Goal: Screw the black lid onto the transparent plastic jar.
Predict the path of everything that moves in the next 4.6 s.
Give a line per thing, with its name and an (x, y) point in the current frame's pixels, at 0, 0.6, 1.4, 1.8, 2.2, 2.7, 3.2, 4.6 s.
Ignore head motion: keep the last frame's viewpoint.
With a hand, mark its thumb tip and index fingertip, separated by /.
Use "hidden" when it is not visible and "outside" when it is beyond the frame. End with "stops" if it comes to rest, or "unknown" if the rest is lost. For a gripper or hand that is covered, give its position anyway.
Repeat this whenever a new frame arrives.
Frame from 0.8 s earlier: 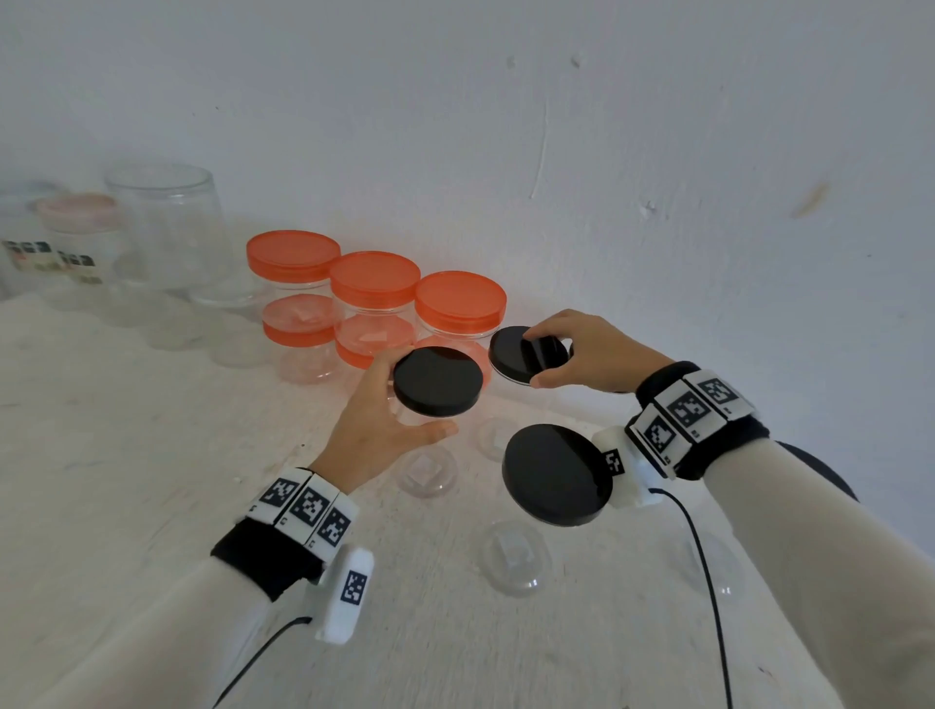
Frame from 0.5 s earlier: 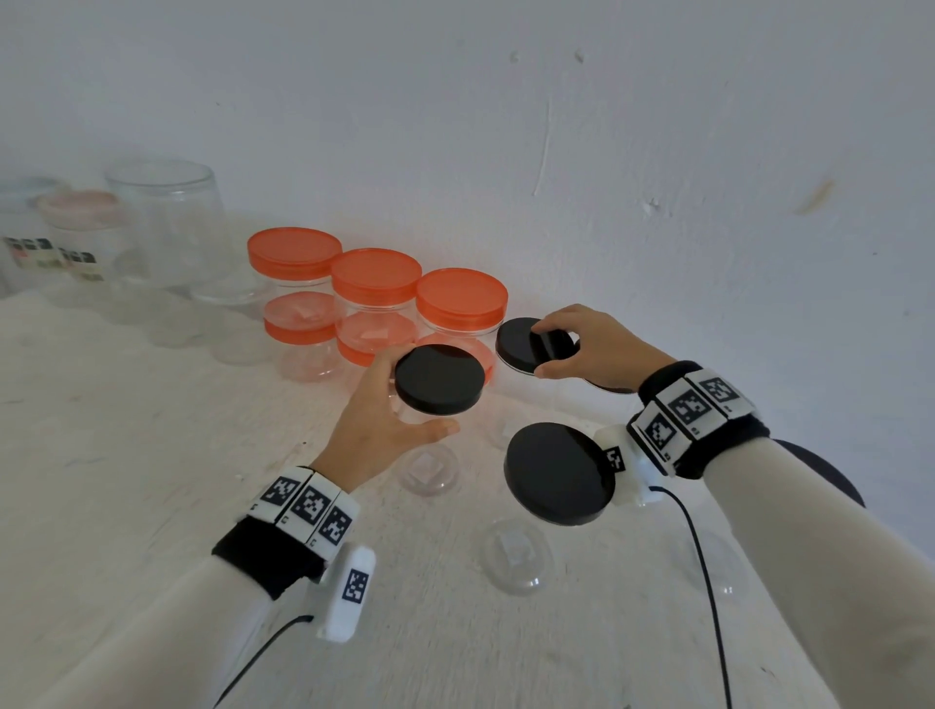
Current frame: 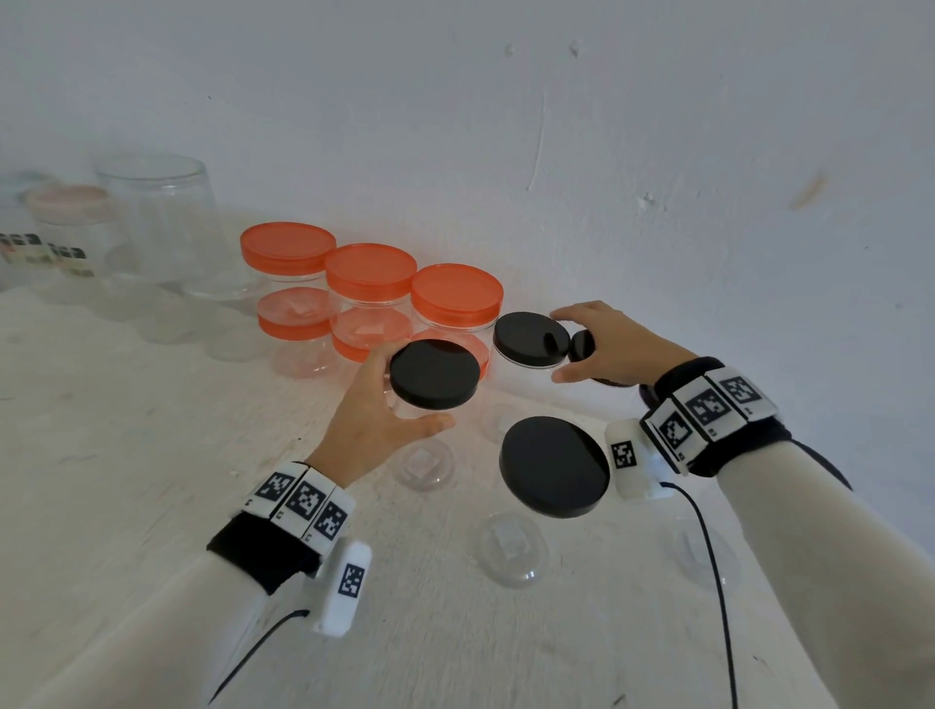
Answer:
clear jar with black lid: (430, 412) (430, 413) (431, 414) (433, 416) (432, 415) (430, 416) (461, 432) (505, 428)
clear jar with black lid: (587, 392) (589, 392) (609, 404) stops
clear jar with black lid: hidden (657, 431) (665, 438) (672, 421) (668, 421) (688, 431) stops
clear jar with black lid: (535, 504) (535, 504) (535, 504) (535, 504) (535, 504) (535, 504) (562, 482) (585, 454)
left hand: (461, 423)/(418, 346) (455, 421)/(417, 346) (451, 421)/(420, 348) (451, 420)/(423, 354) (451, 421)/(423, 355) (450, 421)/(418, 350) (481, 439)/(452, 351) (524, 433)/(485, 352)
right hand: (550, 379)/(549, 315) (584, 388)/(581, 331) (657, 434)/(672, 373) (661, 416)/(679, 360) (655, 404)/(675, 363) (578, 418)/(567, 353) (559, 498)/(552, 404) (607, 457)/(629, 398)

